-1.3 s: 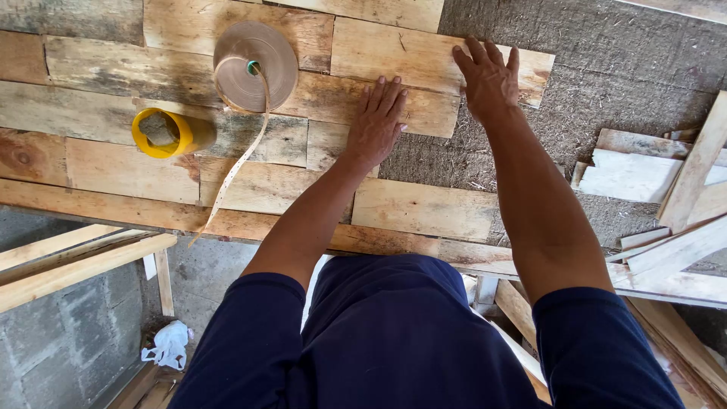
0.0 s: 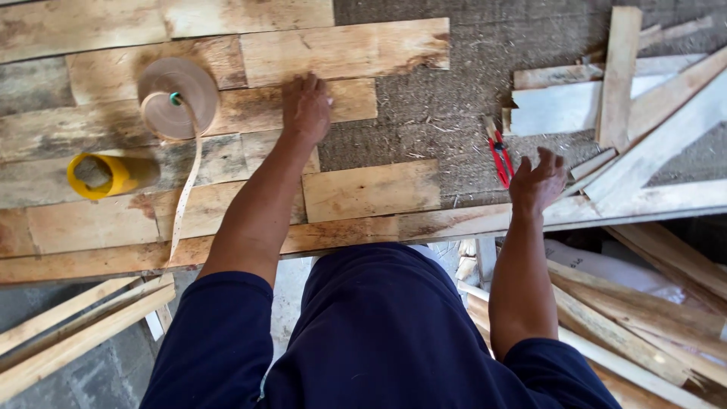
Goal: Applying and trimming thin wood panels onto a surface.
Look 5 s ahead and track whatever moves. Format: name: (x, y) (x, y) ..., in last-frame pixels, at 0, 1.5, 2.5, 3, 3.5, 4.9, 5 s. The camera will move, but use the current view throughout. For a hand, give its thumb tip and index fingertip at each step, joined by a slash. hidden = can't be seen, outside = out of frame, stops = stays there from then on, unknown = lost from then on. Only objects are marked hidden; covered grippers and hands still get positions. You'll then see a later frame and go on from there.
narrow tan wood strip: (619, 77) (516, 68) (411, 86) (398, 100) (376, 91) (387, 76) (388, 76)
left hand: (327, 102)/(317, 80) (332, 93)/(318, 75) (409, 133)/(412, 116) (399, 144)/(402, 123) (403, 132)/(373, 116) (358, 74)/(374, 54) (360, 73)/(369, 59)
right hand: (523, 161)/(539, 150) (496, 136)/(530, 123) (437, 166)/(420, 164) (420, 173)/(406, 176) (406, 179)/(414, 157) (403, 133)/(403, 130) (403, 132)/(403, 129)

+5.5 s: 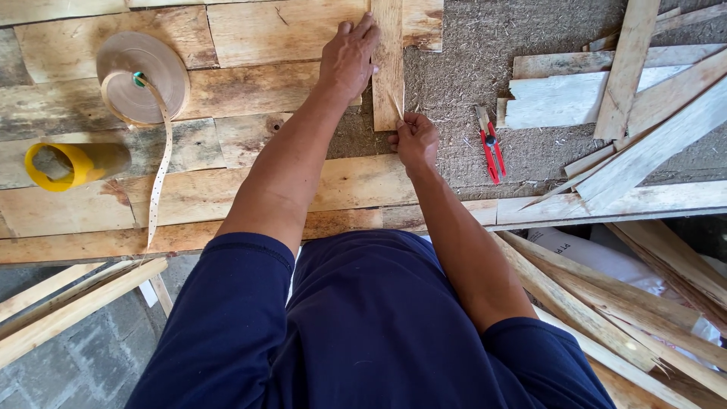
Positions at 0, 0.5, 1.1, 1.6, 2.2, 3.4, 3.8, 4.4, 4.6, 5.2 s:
red utility knife: (491, 147) (491, 147) (491, 147) (491, 147) (491, 147) (491, 147) (488, 140) (484, 140) (475, 133) (425, 119)
thin wood splinter: (396, 109) (397, 110) (395, 107) (399, 107) (401, 109) (428, 131) (448, 136) (448, 136) (448, 136) hidden
left hand: (363, 61)/(376, 25) (366, 68)/(373, 29) (381, 76)/(373, 29) (383, 76)/(374, 26) (386, 76)/(376, 27) (364, 63)/(385, 20) (363, 63)/(387, 23) (364, 66)/(387, 23) (359, 63)/(386, 23) (356, 63)/(384, 23)
right hand: (399, 120)/(399, 119) (399, 120)/(399, 118) (400, 121)/(400, 119) (403, 121)/(402, 117) (405, 121)/(404, 116) (439, 139)/(439, 137) (482, 151)/(502, 147) (487, 150)/(500, 142) (470, 145)/(471, 141) (407, 129)/(415, 124)

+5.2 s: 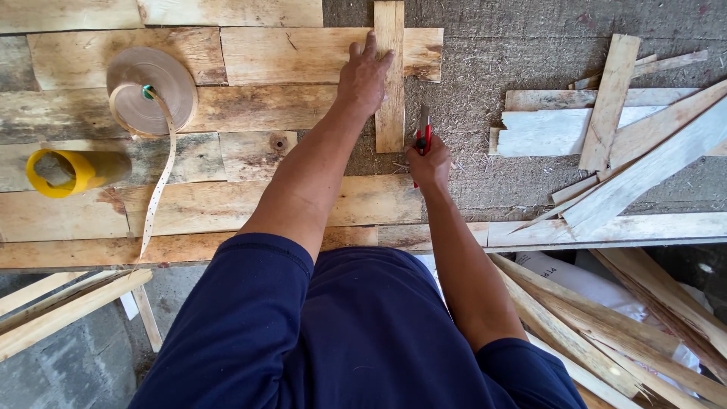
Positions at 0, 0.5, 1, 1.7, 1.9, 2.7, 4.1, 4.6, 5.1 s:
red utility knife: (425, 141) (425, 140) (427, 129) (406, 56) (404, 58) (404, 72) (406, 57) (405, 66) (404, 108)
left hand: (362, 84)/(391, 49) (362, 79)/(392, 50) (377, 95)/(391, 48) (378, 74)/(394, 49) (379, 75)/(393, 47) (375, 78)/(394, 49) (378, 76)/(393, 48) (377, 76)/(392, 47) (373, 88)/(393, 51)
right hand: (408, 150)/(416, 145) (409, 150)/(417, 148) (417, 137)/(423, 133) (408, 75)/(414, 39) (407, 74)/(413, 41) (412, 86)/(408, 62) (410, 70)/(413, 43) (409, 78)/(402, 64) (412, 120)/(406, 98)

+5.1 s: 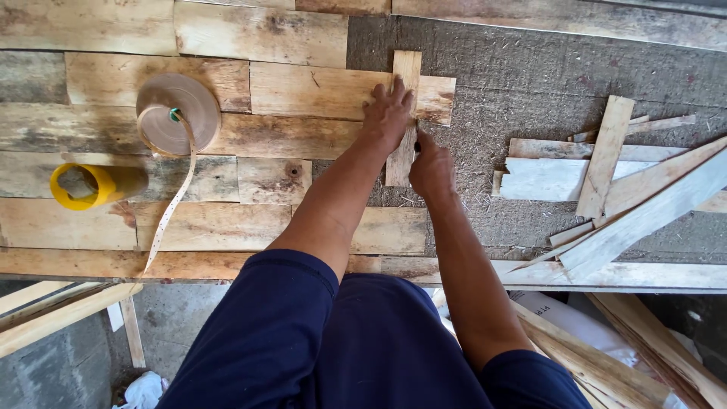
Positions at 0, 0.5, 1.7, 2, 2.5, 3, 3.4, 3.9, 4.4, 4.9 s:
red utility knife: (418, 143) (428, 94) (427, 135) (424, 95) (418, 111) (419, 149) (465, 102) (460, 77) (483, 136) (420, 170)
small brown veneer offcut: hidden hidden hidden hidden hidden (435, 88) (435, 88) (435, 82) (450, 131) (379, 173)
left hand: (389, 122)/(411, 90) (396, 115)/(411, 91) (390, 118)/(410, 90) (396, 115)/(409, 92) (395, 115)/(412, 87) (389, 122)/(411, 88) (384, 117)/(412, 89) (390, 113)/(412, 88) (395, 128)/(401, 84) (379, 171)/(375, 159)
right hand: (426, 156)/(420, 134) (431, 103)/(433, 82) (431, 143)/(427, 124) (430, 107)/(431, 82) (425, 122)/(423, 98) (425, 158)/(421, 137) (443, 115)/(460, 106) (431, 95)/(465, 88) (447, 144)/(467, 143) (390, 185)/(400, 176)

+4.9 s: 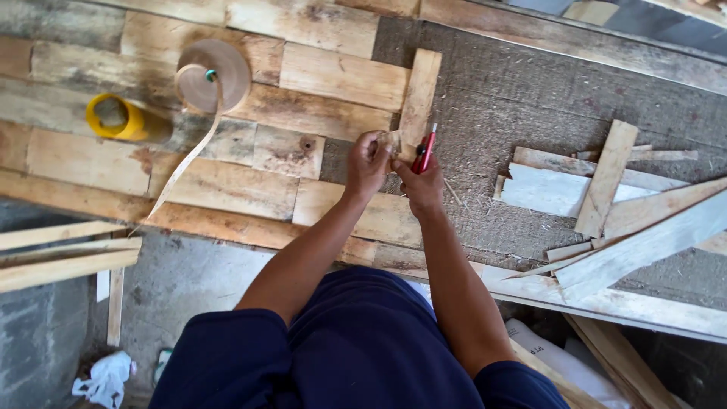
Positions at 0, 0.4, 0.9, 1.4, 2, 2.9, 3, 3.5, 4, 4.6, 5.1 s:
narrow tan wood strip: (418, 105) (408, 119) (406, 121) (519, 181) (659, 256) (680, 271) stops
red utility knife: (426, 151) (412, 146) (409, 146) (501, 219) (605, 261) (567, 209) (543, 200) (534, 182) (601, 192) (651, 230) (686, 257)
wide whitish veneer panel: (565, 194) (565, 194) (565, 194) (565, 194) (565, 194) (565, 194) (565, 194) (577, 202) (640, 222) (689, 199) (573, 186)
small brown veneer offcut: (389, 147) (274, 247) (257, 305) hidden hidden hidden hidden hidden hidden hidden hidden
left hand: (389, 143)/(387, 134) (259, 247)/(257, 242) (249, 310)/(246, 308) (234, 268)/(212, 291) (383, 235)/(371, 211) (404, 240)/(400, 204) (403, 240)/(399, 205) (403, 245)/(399, 210) (404, 245)/(400, 209) (403, 247)/(400, 211) (432, 190)/(437, 181)
right hand: (397, 161)/(408, 156) (386, 166)/(423, 156) (384, 166)/(420, 158) (481, 230)/(506, 231) (577, 249)/(586, 266) (554, 219)/(572, 212) (538, 212)/(559, 192) (535, 193)/(540, 184) (587, 204)/(596, 205) outside (688, 242)/(672, 237)

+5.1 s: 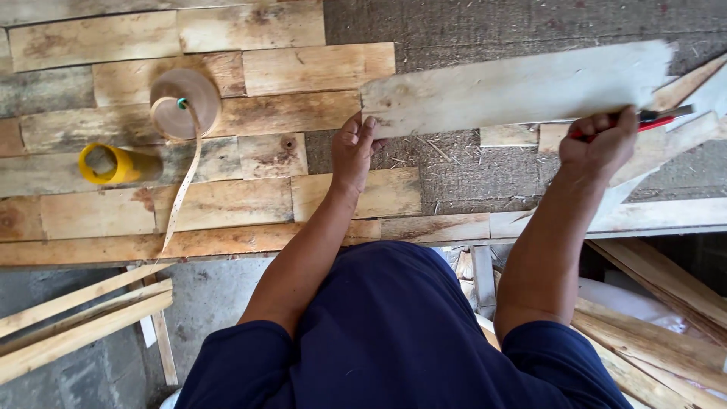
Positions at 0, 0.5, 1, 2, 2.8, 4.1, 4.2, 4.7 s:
narrow tan wood strip: (557, 139) (557, 139) (557, 139) (576, 132) (439, 107) (430, 93) (430, 94) (432, 88)
red utility knife: (642, 122) (540, 119) (506, 138) (590, 154) (472, 152) (453, 135) (456, 139) (435, 162)
wide whitish veneer panel: (517, 91) (392, 113) (358, 133) (355, 127) (349, 122) stops
left hand: (372, 123)/(377, 116) (285, 128)/(284, 129) (270, 138)/(269, 137) (269, 136)/(256, 124) (381, 137)/(388, 128) (408, 145)/(417, 110) stops
right hand: (640, 107)/(621, 106) (521, 115)/(516, 112) (485, 146)/(495, 145) (555, 146)/(571, 154) (455, 156)/(460, 151) (441, 147)/(448, 141) (442, 148)/(452, 143) (408, 177)/(440, 160)

